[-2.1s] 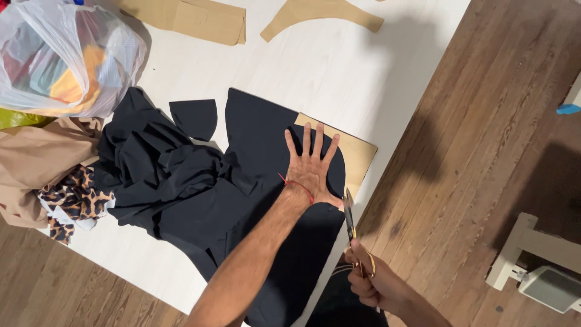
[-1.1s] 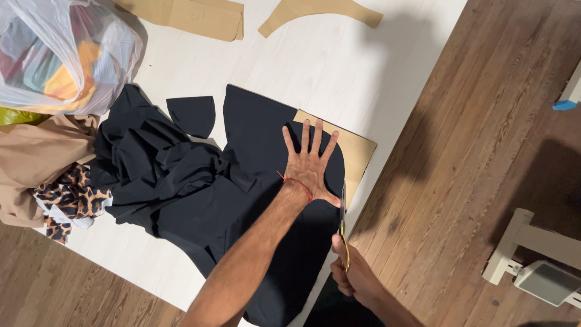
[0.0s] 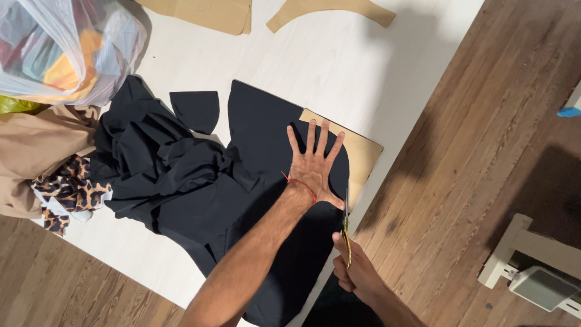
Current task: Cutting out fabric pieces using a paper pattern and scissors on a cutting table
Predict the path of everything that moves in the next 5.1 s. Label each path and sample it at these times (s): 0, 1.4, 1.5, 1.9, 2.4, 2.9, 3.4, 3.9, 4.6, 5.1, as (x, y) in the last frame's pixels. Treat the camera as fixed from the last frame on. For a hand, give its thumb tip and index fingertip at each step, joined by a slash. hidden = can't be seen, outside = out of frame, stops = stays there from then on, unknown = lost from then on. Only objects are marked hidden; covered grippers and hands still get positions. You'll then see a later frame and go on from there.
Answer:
gold-handled scissors: (346, 224) (352, 209) (351, 209) (354, 203) (357, 199) (359, 194) (360, 187) (361, 183) (406, 203) (393, 176)
left hand: (344, 212)/(343, 133) (347, 213)/(343, 133) (344, 213)/(344, 134) (344, 214)/(344, 134) (346, 212)/(344, 133) (344, 213)/(345, 132) (344, 210)/(344, 130) (347, 210)/(344, 132) (342, 211)/(347, 132) (362, 178)/(345, 129)
right hand: (332, 233)/(342, 252) (341, 220)/(350, 237) (343, 218)/(355, 240) (348, 211)/(351, 232) (350, 211)/(360, 229) (350, 207)/(367, 223) (355, 196)/(369, 217) (357, 194)/(371, 213) (409, 216)/(408, 236) (401, 186)/(422, 204)

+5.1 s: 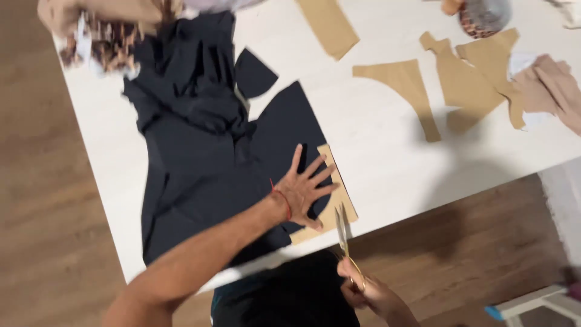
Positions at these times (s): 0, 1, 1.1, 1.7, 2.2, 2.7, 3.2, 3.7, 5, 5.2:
gold-handled scissors: (345, 247) (334, 247) (332, 246) (323, 246) (325, 246) (323, 246) (325, 247) (323, 250) (319, 238) (320, 236)
left hand: (323, 229)/(341, 185) (315, 231)/(335, 168) stops
right hand: (344, 259)/(347, 285) (335, 256)/(335, 279) (332, 253)/(333, 278) (320, 255)/(318, 276) (323, 256)/(320, 279) (320, 256)/(319, 279) (321, 255)/(320, 279) (320, 259)/(320, 284) (314, 248)/(306, 263) (316, 244)/(309, 261)

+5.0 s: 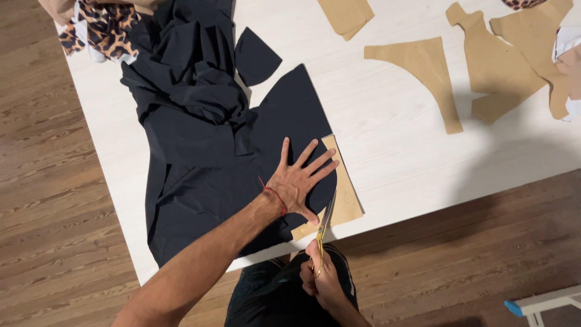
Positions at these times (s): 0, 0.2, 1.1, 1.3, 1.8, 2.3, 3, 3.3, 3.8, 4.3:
gold-handled scissors: (321, 233) (323, 230) (330, 224) (332, 222) (336, 218) (339, 214) (342, 207) (344, 207) (343, 206) (352, 206)
right hand: (315, 243)/(307, 257) (317, 239)/(310, 256) (323, 232)/(320, 251) (326, 231)/(319, 250) (326, 227)/(338, 255) (329, 226)/(337, 244) (337, 218)/(340, 237) (339, 218)/(343, 237) (337, 217)/(345, 236) (349, 218)/(357, 237)

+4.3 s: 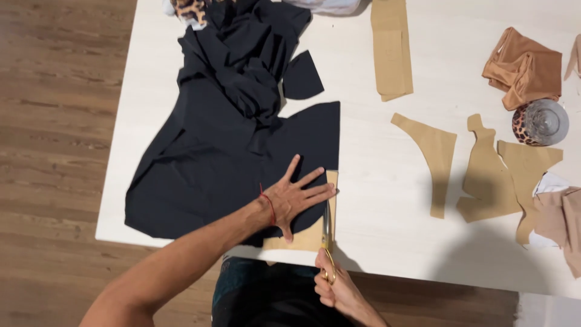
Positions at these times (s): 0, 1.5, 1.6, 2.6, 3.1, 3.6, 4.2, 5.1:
gold-handled scissors: (326, 241) (362, 234) (356, 237) (373, 227) (333, 250) (329, 245) (327, 238) (330, 232)
left hand: (288, 244)/(337, 193) (318, 254)/(324, 244) (317, 256)/(323, 245) (307, 253)/(322, 243) (318, 258)/(321, 244) stops
right hand: (319, 250)/(318, 270) (333, 233)/(358, 225) (331, 233)/(355, 232) (356, 242)/(355, 245) (334, 261)/(329, 283) (323, 260)/(320, 284) (318, 252)/(308, 249) (321, 245)/(317, 258)

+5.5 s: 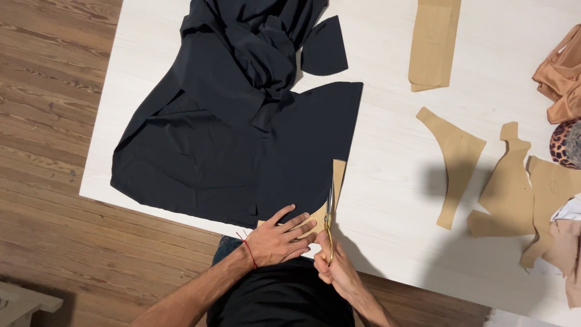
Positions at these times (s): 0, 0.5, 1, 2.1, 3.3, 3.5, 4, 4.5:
gold-handled scissors: (328, 221) (330, 217) (333, 212) (338, 197) (350, 211) (381, 215) (414, 185) (417, 174)
curved brown paper pattern: (320, 217) (320, 217) (320, 217) (320, 217) (331, 225) (338, 231) (341, 231) (339, 223)
left hand: (310, 249)/(316, 235) (310, 250)/(315, 235) (309, 250)/(314, 236) (310, 249)/(314, 234) (311, 253)/(318, 242) (320, 258)/(328, 248) (329, 250)/(335, 235) (326, 247)/(333, 227)
right hand: (320, 233)/(307, 241) (319, 230)/(312, 235) (319, 225)/(321, 236) (329, 211)/(330, 219) (344, 229)/(346, 236) (374, 240)/(369, 238) (405, 211)/(427, 210) (408, 198)/(423, 193)

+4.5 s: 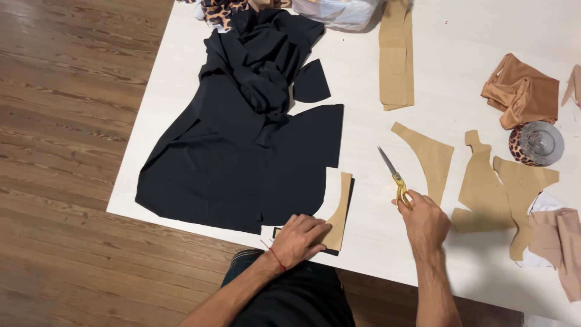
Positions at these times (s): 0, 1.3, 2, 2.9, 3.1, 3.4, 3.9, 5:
curved brown paper pattern: (335, 228) (253, 159) (328, 177) (446, 242) (428, 220) (418, 227) (423, 211) (463, 144)
curved black fabric cutout: (333, 252) (334, 247) outside (574, 244) stops
small wedge-shaped black fabric scrap: (310, 84) (310, 84) (310, 84) (310, 84) (310, 84) (314, 80) (286, 31) hidden
left hand: (324, 247)/(329, 226) (227, 183)/(220, 172) (314, 203)/(314, 199) (424, 271)/(428, 259) (371, 227)/(377, 204) (311, 102)/(313, 79) (283, 23)/(293, 18) (349, 159)/(352, 157)
right hand: (394, 201)/(407, 195) (328, 276)/(335, 249) outside (435, 220)/(423, 207) (434, 202)/(426, 192) (417, 212)/(432, 222) (437, 198)/(429, 192) (467, 152)/(480, 146)

